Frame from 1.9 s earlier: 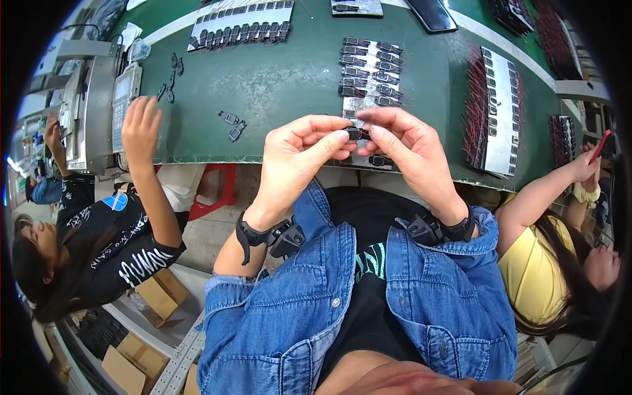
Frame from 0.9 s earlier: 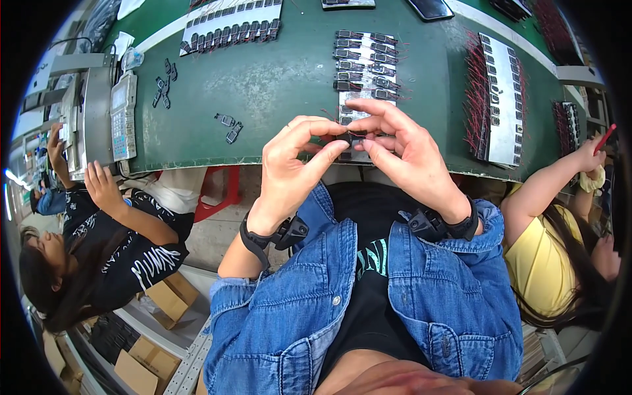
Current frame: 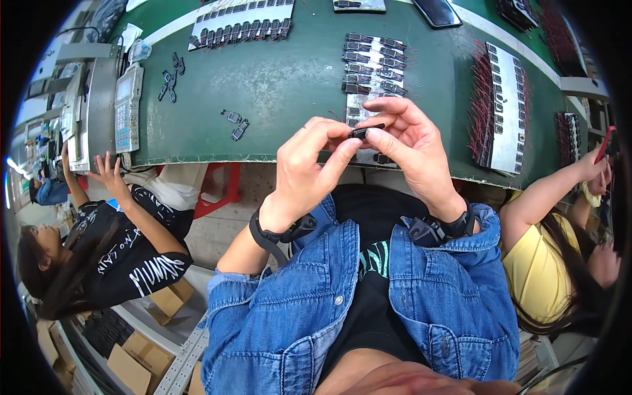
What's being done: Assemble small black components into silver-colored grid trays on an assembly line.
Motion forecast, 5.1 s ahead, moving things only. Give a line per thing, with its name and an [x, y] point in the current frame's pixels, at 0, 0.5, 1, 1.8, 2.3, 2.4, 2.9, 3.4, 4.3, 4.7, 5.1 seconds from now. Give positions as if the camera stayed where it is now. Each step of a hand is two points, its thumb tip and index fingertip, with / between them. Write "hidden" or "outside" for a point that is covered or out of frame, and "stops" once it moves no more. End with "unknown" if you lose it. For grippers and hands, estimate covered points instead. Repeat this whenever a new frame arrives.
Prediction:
black plastic housing with wired component: [365, 131] [366, 131] [362, 132] [359, 135] [357, 130] [359, 129] [359, 131] [361, 129] [357, 97] stops
left hand: [352, 143]/[346, 130] [354, 138]/[350, 130] [346, 133]/[343, 135] [349, 146]/[352, 122] [342, 140]/[347, 121] [341, 140]/[348, 120] [347, 139]/[344, 121] [350, 134]/[349, 127] [344, 100]/[344, 101] [351, 99]/[344, 101] [349, 109]/[343, 106]
right hand: [371, 136]/[365, 104] [373, 135]/[368, 102] [377, 128]/[365, 109] [367, 138]/[362, 121] [373, 126]/[357, 113] [375, 124]/[358, 110] [371, 128]/[362, 107] [370, 128]/[368, 115] [398, 114]/[389, 101] [396, 116]/[367, 97] [394, 118]/[366, 98]

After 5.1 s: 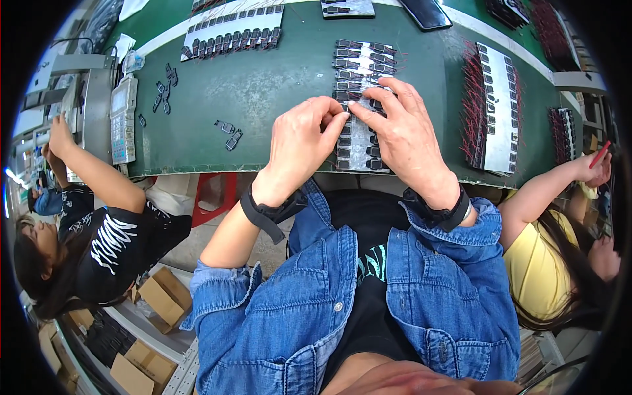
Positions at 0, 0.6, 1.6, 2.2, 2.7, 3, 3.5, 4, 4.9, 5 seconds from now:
small black speaker with red wires: [345, 118] [345, 118] [345, 118] [345, 118] [345, 118] [345, 118] [345, 118] [345, 118] [419, 124] [415, 124]
left hand: [341, 116]/[334, 113] [336, 115]/[341, 102] [319, 125]/[321, 118] [333, 126]/[330, 123] [331, 125]/[326, 122] [333, 127]/[328, 126] [329, 124]/[324, 121] [316, 129]/[310, 123] [343, 138]/[348, 120] [343, 138]/[345, 119]
right hand: [385, 123]/[357, 104] [382, 123]/[360, 101] [382, 139]/[362, 123] [375, 146]/[356, 129] [374, 147]/[364, 141] [372, 148]/[364, 142] [371, 148]/[365, 142] [371, 145]/[364, 140] [421, 126]/[421, 110] [416, 127]/[414, 111]

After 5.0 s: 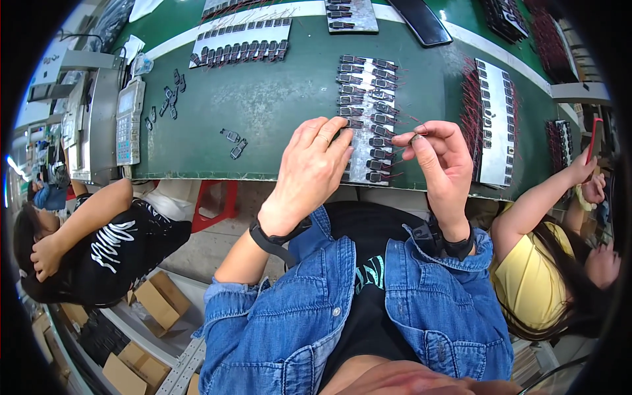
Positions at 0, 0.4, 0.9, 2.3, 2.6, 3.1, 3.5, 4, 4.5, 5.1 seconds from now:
small black speaker with red wires: [415, 139] [439, 136] [389, 150] [355, 141] [355, 143] [357, 149] [356, 154] [299, 122] [307, 113] [344, 135]
black plastic housing: [238, 148] [247, 146] [258, 143] [349, 142] [349, 143] [354, 150] [353, 155] [301, 121] [309, 112] [347, 135]
small black speaker with red wires: [348, 145] [348, 145] [348, 145] [348, 145] [348, 145] [348, 145] [348, 145] [348, 145] [348, 144] [398, 140]
left hand: [345, 152]/[348, 134] [283, 155]/[280, 142] [257, 147]/[246, 139] [345, 151]/[352, 126] [343, 152]/[349, 132] [349, 156]/[352, 139] [345, 160]/[349, 148] [288, 126]/[290, 118] [297, 116]/[298, 110] [333, 135]/[331, 130]
right hand: [416, 143]/[414, 127] [440, 137]/[432, 126] [392, 152]/[386, 143] [365, 141]/[362, 134] [363, 143]/[361, 137] [365, 148]/[363, 137] [358, 159]/[358, 143] [357, 148]/[352, 136] [358, 147]/[353, 135] [407, 144]/[406, 131]

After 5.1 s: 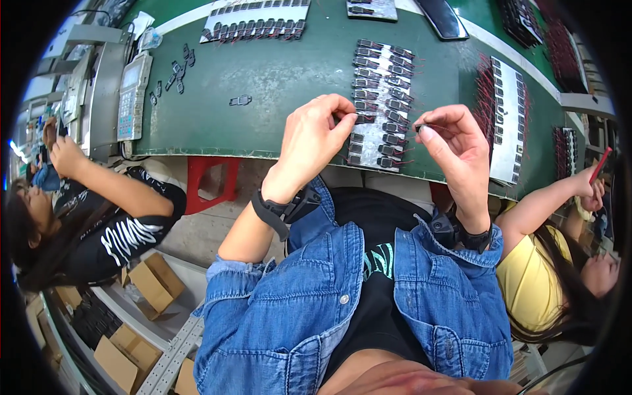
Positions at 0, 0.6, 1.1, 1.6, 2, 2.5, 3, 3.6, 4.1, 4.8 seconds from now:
black plastic housing: [240, 101] [251, 100] [292, 92] [381, 118] [380, 121] [382, 121] [385, 124] [384, 125] [379, 121] [316, 101]
small black speaker with red wires: [420, 127] [417, 133] [407, 142] [384, 119] [382, 121] [382, 120] [383, 122] [383, 123] [379, 119] [311, 100]
left hand: [349, 118]/[348, 113] [244, 105]/[245, 96] [291, 105]/[298, 81] [365, 116]/[374, 103] [366, 118]/[374, 108] [369, 121]/[375, 109] [372, 124]/[379, 112] [373, 122]/[379, 113] [371, 120]/[372, 112] [304, 103]/[302, 95]
right hand: [426, 133]/[426, 120] [424, 138]/[422, 125] [414, 144]/[412, 133] [392, 126]/[393, 118] [391, 128]/[392, 119] [390, 124]/[393, 117] [394, 125]/[391, 113] [394, 129]/[392, 113] [389, 127]/[388, 115] [369, 141]/[370, 133]

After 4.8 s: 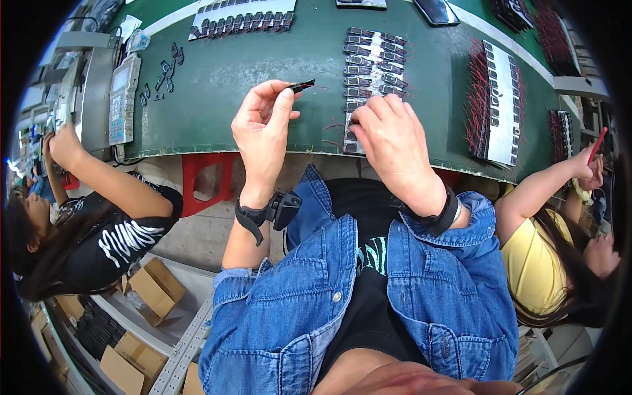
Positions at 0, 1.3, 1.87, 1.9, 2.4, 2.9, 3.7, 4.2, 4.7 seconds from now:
black plastic housing: [300, 87] hidden hidden hidden [352, 125] stops
small black speaker with red wires: [296, 89] hidden hidden hidden hidden hidden [350, 120] stops
small black speaker with red wires: [353, 125] [454, 100] [448, 109] [447, 110] [444, 116] [442, 117] [411, 120] [387, 115] [361, 109]
black plastic housing: hidden hidden hidden hidden hidden hidden [303, 106] [297, 105] [354, 109]
pile of black plastic housings: [165, 73] [165, 73] [166, 70] [166, 70] [206, 82] [241, 90] stops
left hand: [289, 92]/[287, 84] [209, 73]/[173, 61] [177, 71]/[148, 66] [178, 69]/[151, 63] [234, 93]/[222, 65] [260, 86]/[257, 70] [297, 119]/[300, 106] [296, 115]/[294, 101] [348, 115]/[352, 97]
right hand: [359, 128]/[360, 119] [458, 103]/[452, 91] [452, 109]/[447, 98] [451, 109]/[446, 98] [451, 120]/[447, 109] [445, 118]/[442, 111] [419, 122]/[412, 109] [395, 117]/[392, 107] [373, 113]/[371, 104]

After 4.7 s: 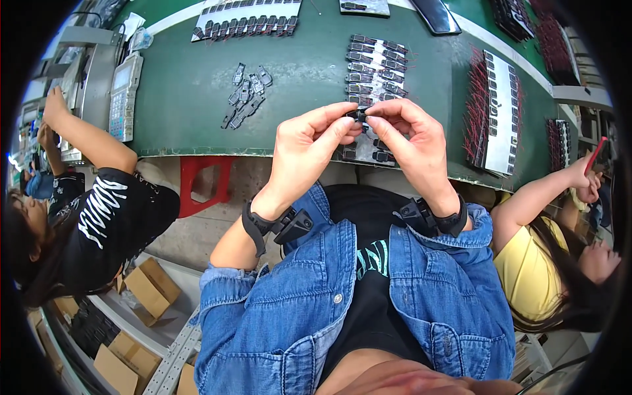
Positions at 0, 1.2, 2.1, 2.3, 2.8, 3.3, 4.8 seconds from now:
small black speaker with red wires: [361, 118] [363, 132] [301, 112] [298, 112] [350, 142] hidden [348, 139]
black plastic housing: [354, 117] [360, 132] [304, 111] [302, 111] [353, 142] [357, 151] [353, 140]
small black speaker with red wires: hidden hidden [350, 145] [348, 143] [438, 119] [434, 124] [395, 124]
left hand: [348, 122]/[352, 105] [355, 136]/[364, 125] [293, 113]/[297, 106] [292, 113]/[295, 105] [342, 140]/[340, 135] [344, 135]/[340, 131] [293, 96]/[288, 87]
right hand: [373, 122]/[371, 112] [371, 133]/[369, 114] [358, 148]/[359, 142] [357, 146]/[359, 139] [441, 118]/[432, 101] [442, 128]/[438, 114] [402, 128]/[400, 118]

